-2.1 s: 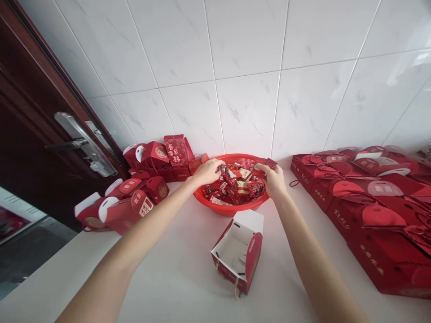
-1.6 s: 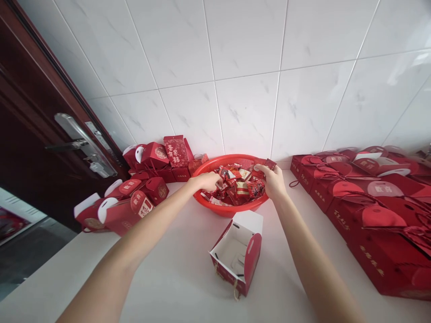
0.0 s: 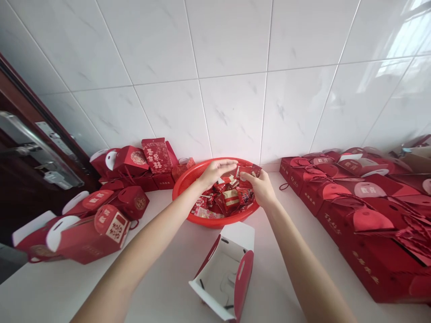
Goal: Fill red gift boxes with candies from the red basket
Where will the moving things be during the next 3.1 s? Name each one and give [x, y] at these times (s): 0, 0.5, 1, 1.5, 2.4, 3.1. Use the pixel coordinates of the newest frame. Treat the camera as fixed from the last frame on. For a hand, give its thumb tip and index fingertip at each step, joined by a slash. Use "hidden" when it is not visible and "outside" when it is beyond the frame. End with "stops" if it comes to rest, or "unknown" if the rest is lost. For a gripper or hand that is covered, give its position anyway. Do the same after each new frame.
bunch of red wrapped candies: [253, 171] [255, 172] [254, 171] [253, 171] [250, 174] [237, 224]
red and white wrapped candy: hidden hidden hidden [221, 185] [224, 177] [223, 243]
left hand: [237, 167]/[239, 164] [211, 189]/[220, 189] [212, 191]/[220, 189] [222, 182]/[218, 186] [218, 180]/[220, 166] [209, 254]/[211, 255]
right hand: [240, 171]/[243, 170] [242, 173]/[244, 167] [242, 173]/[243, 169] [242, 172]/[243, 166] [233, 177]/[235, 171] [227, 233]/[219, 230]

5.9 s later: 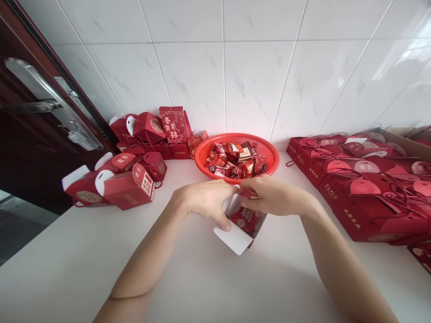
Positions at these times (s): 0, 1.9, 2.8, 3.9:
red gift box with tan rope handles: [241, 223] [246, 219] [250, 225] [254, 228]
bunch of red wrapped candies: [248, 195] [248, 214] [246, 218] [250, 225]
left hand: [229, 229]/[237, 207] [233, 234]/[234, 210] [237, 242]/[239, 215] [237, 245]/[251, 215]
right hand: [246, 202]/[245, 203] [252, 222]/[248, 223] [256, 225]/[255, 229] [276, 221]/[259, 209]

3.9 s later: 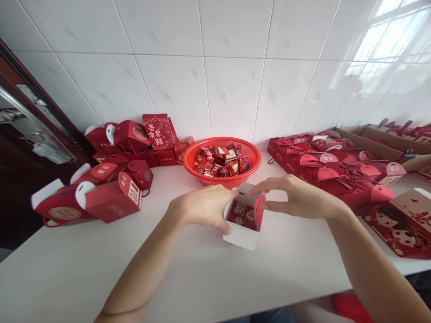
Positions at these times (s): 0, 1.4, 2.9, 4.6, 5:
red gift box with tan rope handles: [244, 218] [252, 213] [255, 211] [252, 217] [244, 217]
left hand: [230, 233]/[240, 207] [245, 205]/[242, 207] [254, 206]/[253, 196] [228, 175]/[236, 170] [228, 177]/[240, 165]
right hand: [261, 205]/[246, 198] [265, 196]/[263, 187] [269, 193]/[269, 199] unknown

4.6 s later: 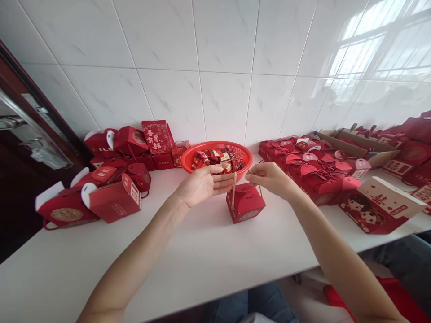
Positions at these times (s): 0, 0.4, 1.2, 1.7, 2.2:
left hand: [224, 169]/[230, 166] [224, 170]/[233, 162] [244, 200]/[237, 187] [235, 191]/[238, 182] [233, 190]/[233, 188]

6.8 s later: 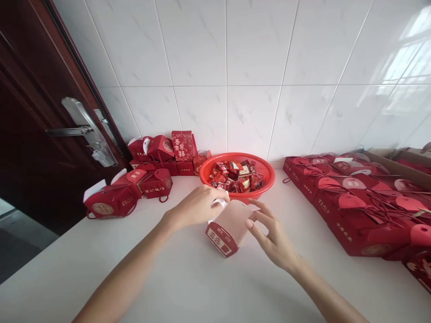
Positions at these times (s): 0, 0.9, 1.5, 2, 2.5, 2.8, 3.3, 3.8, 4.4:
left hand: [219, 203]/[230, 206] [212, 241]/[226, 200] [232, 232]/[235, 196] [233, 228]/[236, 196] [231, 213]/[231, 199] [231, 212]/[231, 199] [230, 188]/[233, 187] unknown
right hand: [246, 220]/[248, 232] [241, 226]/[236, 209] [253, 213]/[246, 202] [253, 212]/[247, 200] [252, 217]/[248, 205] [253, 218]/[249, 214] [265, 205]/[259, 205] [261, 208]/[258, 208] [260, 210]/[258, 209]

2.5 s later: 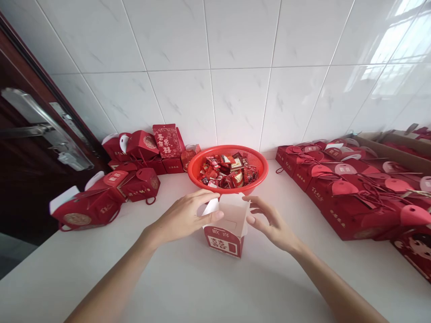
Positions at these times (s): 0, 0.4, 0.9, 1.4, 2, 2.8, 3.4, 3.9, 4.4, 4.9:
red candy packet with round white label: hidden hidden hidden hidden [227, 168] [228, 158] [283, 192] [274, 198] [271, 198] [270, 199]
left hand: [222, 213]/[222, 197] [222, 212]/[222, 197] [222, 184]/[225, 182] unknown
right hand: [246, 216]/[240, 202] [246, 217]/[242, 212] [258, 202]/[252, 201] [255, 205]/[251, 205] [254, 207]/[251, 206] [260, 200]/[256, 198] [270, 197]/[274, 198] [273, 199]/[271, 197] [269, 198]/[265, 197] [267, 199]/[264, 197]

